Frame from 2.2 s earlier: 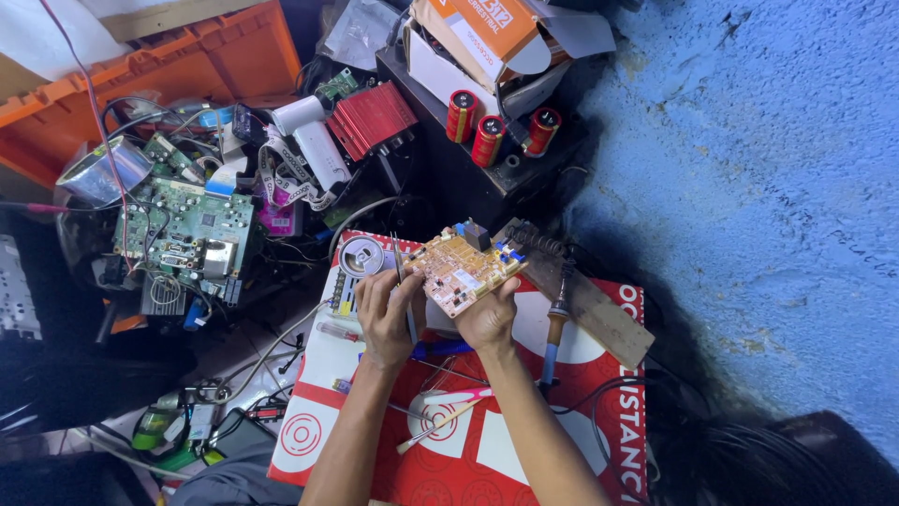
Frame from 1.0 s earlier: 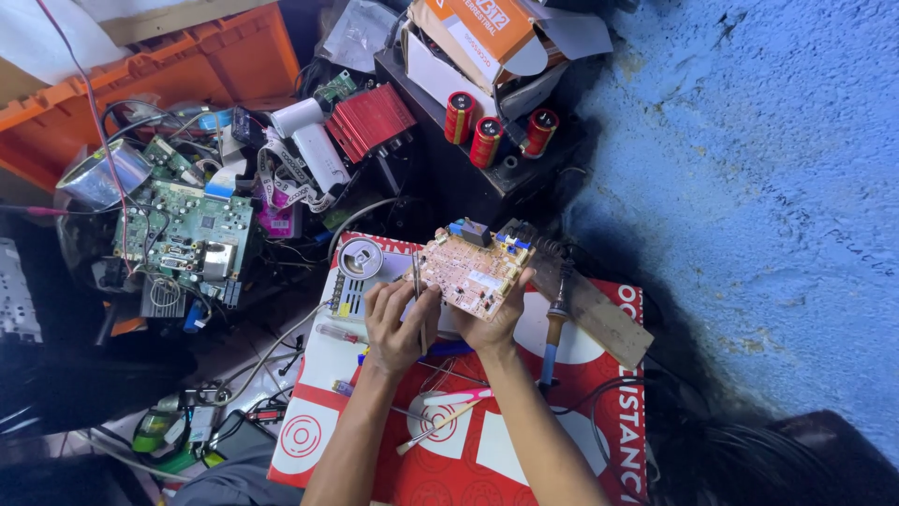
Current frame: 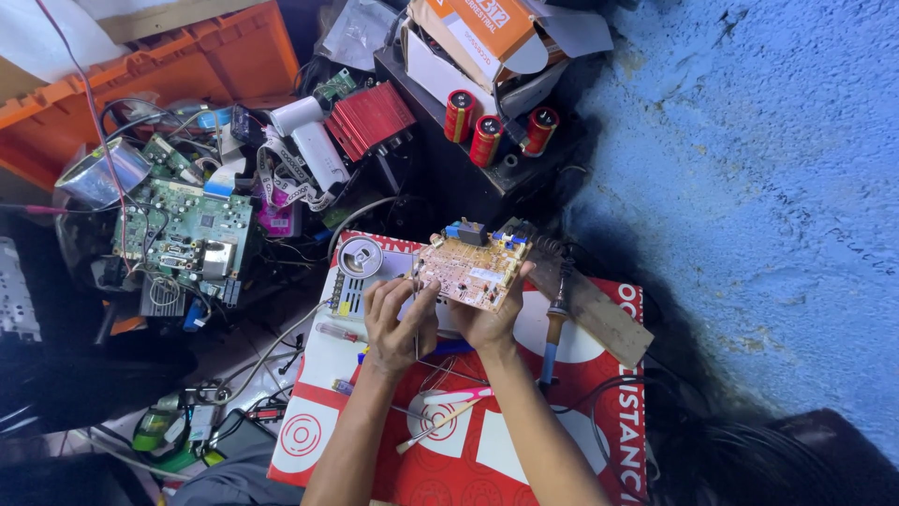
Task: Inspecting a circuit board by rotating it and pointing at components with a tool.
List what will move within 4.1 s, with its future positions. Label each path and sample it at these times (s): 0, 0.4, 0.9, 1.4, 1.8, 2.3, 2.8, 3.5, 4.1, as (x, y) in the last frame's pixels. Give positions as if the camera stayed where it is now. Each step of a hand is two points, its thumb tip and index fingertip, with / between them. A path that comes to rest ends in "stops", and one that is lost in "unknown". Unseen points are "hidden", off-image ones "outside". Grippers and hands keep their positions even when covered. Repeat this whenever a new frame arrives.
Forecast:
left hand: (428, 301)/(438, 285) (437, 297)/(438, 290) (437, 294)/(436, 289) (438, 298)/(438, 294) (450, 301)/(447, 303) (438, 293)/(440, 289) stops

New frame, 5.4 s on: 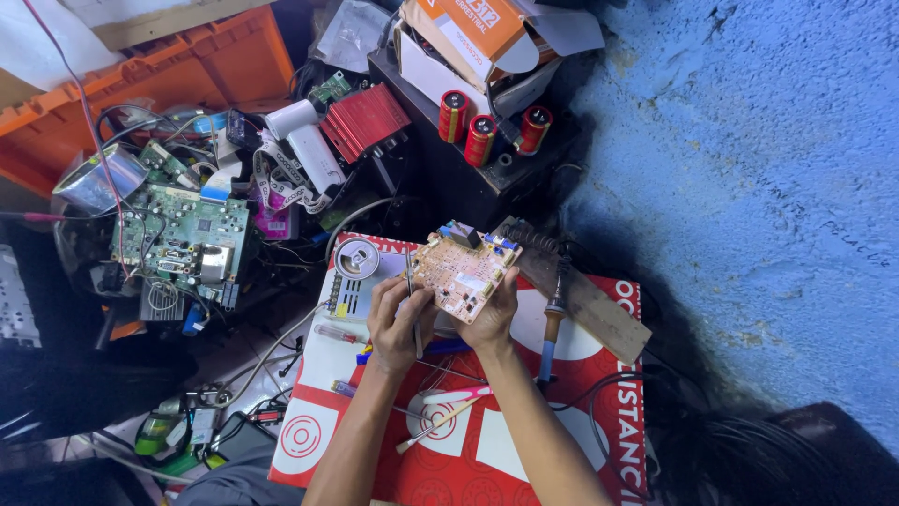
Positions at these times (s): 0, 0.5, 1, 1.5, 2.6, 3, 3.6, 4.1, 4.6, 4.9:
yellow-brown circuit board: (465, 271) (464, 271) (464, 270) (463, 270) (433, 261) (418, 257) (411, 250) (414, 248) (419, 246) (430, 265)
metal tweezers: (413, 302) (413, 302) (414, 302) (410, 303) (366, 291) (358, 289) stops
left hand: (438, 301)/(431, 292) (440, 301)/(431, 289) (438, 303)/(433, 291) (446, 303)/(429, 293) (381, 275)/(371, 262) (370, 273)/(359, 261) (386, 274)/(362, 264) (390, 275)/(371, 268) (381, 273)/(363, 260) (360, 277)/(371, 265)
right hand: (516, 266)/(484, 225) (515, 265)/(485, 229) (517, 263)/(483, 227) (524, 258)/(479, 227) (510, 251)/(456, 242) (427, 282)/(444, 243) (419, 280)/(459, 218) (417, 276)/(453, 212) (429, 281)/(474, 225) (434, 322)/(454, 237)

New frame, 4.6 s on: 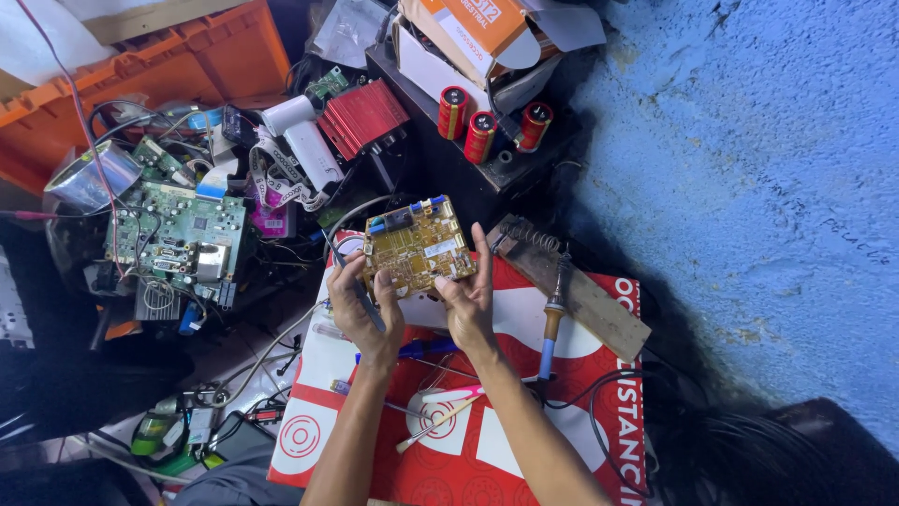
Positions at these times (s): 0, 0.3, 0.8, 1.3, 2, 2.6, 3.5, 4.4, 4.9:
yellow-brown circuit board: (419, 246) (429, 265) (481, 272) (507, 289) (437, 253) (431, 245) (428, 241) (430, 243) (440, 246)
metal tweezers: (355, 284) (356, 286) (355, 282) (363, 283) (366, 275) (365, 272) (364, 271) (366, 272) (373, 275)
left hand: (380, 274)/(362, 260) (359, 277)/(370, 265) (357, 286)/(364, 254) (373, 280)/(373, 256) (383, 267)/(374, 247) (381, 259)/(374, 241) (378, 259)/(372, 242) (381, 261)/(375, 242) (385, 262)/(386, 248)
right hand: (429, 281)/(474, 225) (433, 322)/(454, 237) (436, 340)/(518, 252) (463, 348)/(512, 272) (458, 286)/(458, 263) (430, 280)/(440, 261) (421, 275)/(428, 267) (423, 279)/(431, 267) (433, 277)/(458, 233)

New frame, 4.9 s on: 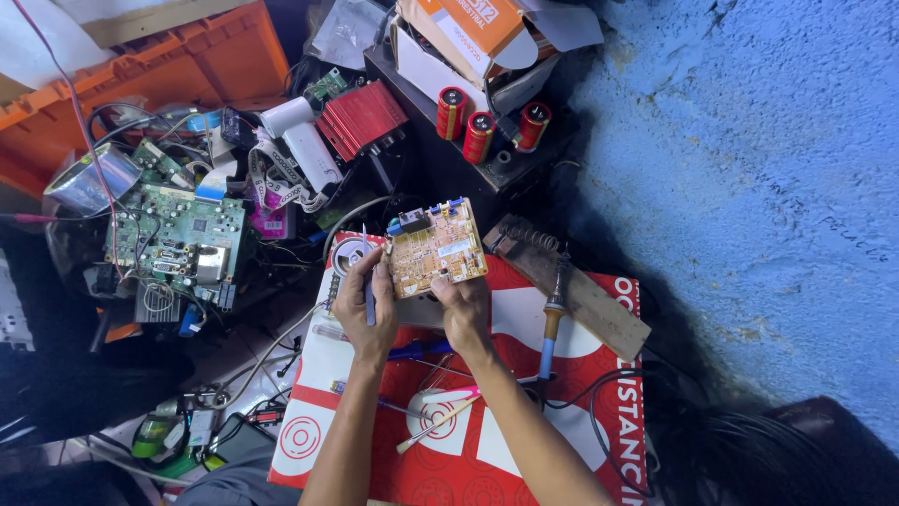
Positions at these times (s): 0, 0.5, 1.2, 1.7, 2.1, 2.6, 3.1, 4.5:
yellow-brown circuit board: (435, 247) (451, 253) (456, 259) (451, 263) (457, 264) (455, 264) (456, 264) (448, 269)
metal tweezers: (368, 277) (380, 281) (389, 281) (391, 282) (392, 283) (390, 280) (390, 281) (396, 285)
left hand: (380, 264)/(381, 250) (394, 274)/(399, 260) (418, 276)/(406, 265) (413, 276)/(409, 261) (413, 275)/(411, 264) (410, 276)/(408, 268) (413, 272)/(409, 271) (417, 274)/(412, 277)
right hand: (429, 279)/(453, 235) (439, 293)/(455, 237) (474, 285)/(457, 244) (466, 288)/(451, 244) (467, 288)/(450, 243) (451, 294)/(449, 240) (449, 293)/(450, 241) (420, 306)/(441, 244)

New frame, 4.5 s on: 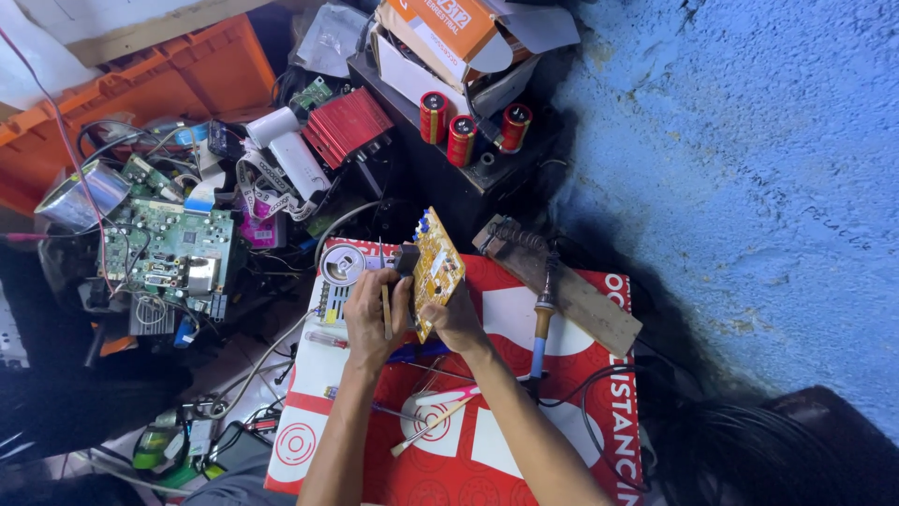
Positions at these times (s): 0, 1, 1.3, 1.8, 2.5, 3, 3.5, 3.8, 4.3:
left hand: (405, 277)/(400, 279) (395, 280)/(399, 274) (394, 280)/(399, 271) (396, 280)/(395, 269) (384, 286)/(389, 269) (391, 283)/(392, 270) (390, 281)/(392, 269) (385, 282)/(386, 261) (391, 279)/(388, 272)
right hand: (408, 308)/(429, 245) (437, 285)/(432, 244) (441, 284)/(431, 244) (448, 285)/(430, 236) (461, 281)/(432, 238) (469, 278)/(440, 231) (470, 277)/(441, 230) (472, 278)/(442, 230) (467, 277)/(435, 229)

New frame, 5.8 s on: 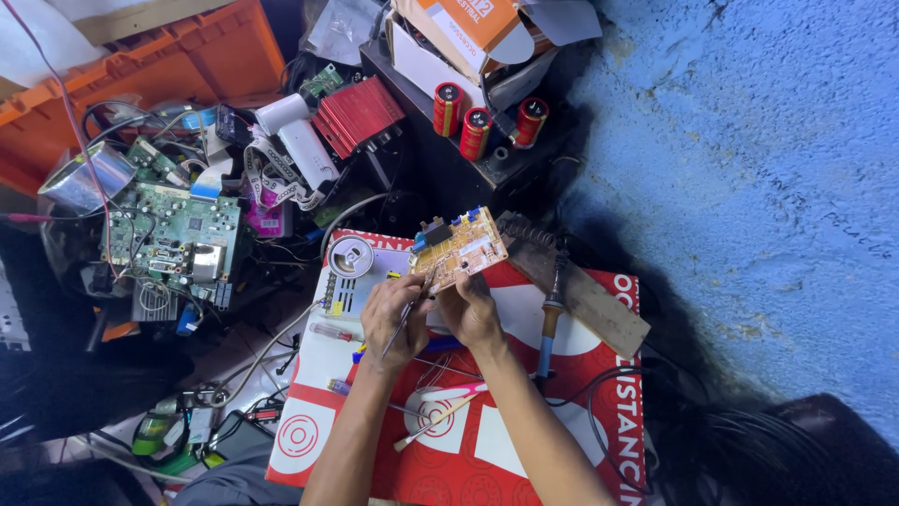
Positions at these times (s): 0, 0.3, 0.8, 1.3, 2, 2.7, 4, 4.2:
metal tweezers: (405, 315) (406, 314) (412, 311) (420, 314) (422, 322) stops
left hand: (434, 305)/(421, 292) (436, 304)/(420, 293) (440, 303)/(426, 295) (443, 303)/(433, 296) (447, 304)/(439, 298) (441, 302)/(439, 293) stops
right hand: (462, 269)/(439, 247) (469, 271)/(439, 251) (464, 270)/(439, 248) (495, 274)/(433, 239) (516, 266)/(464, 235) (507, 256)/(458, 234) stops

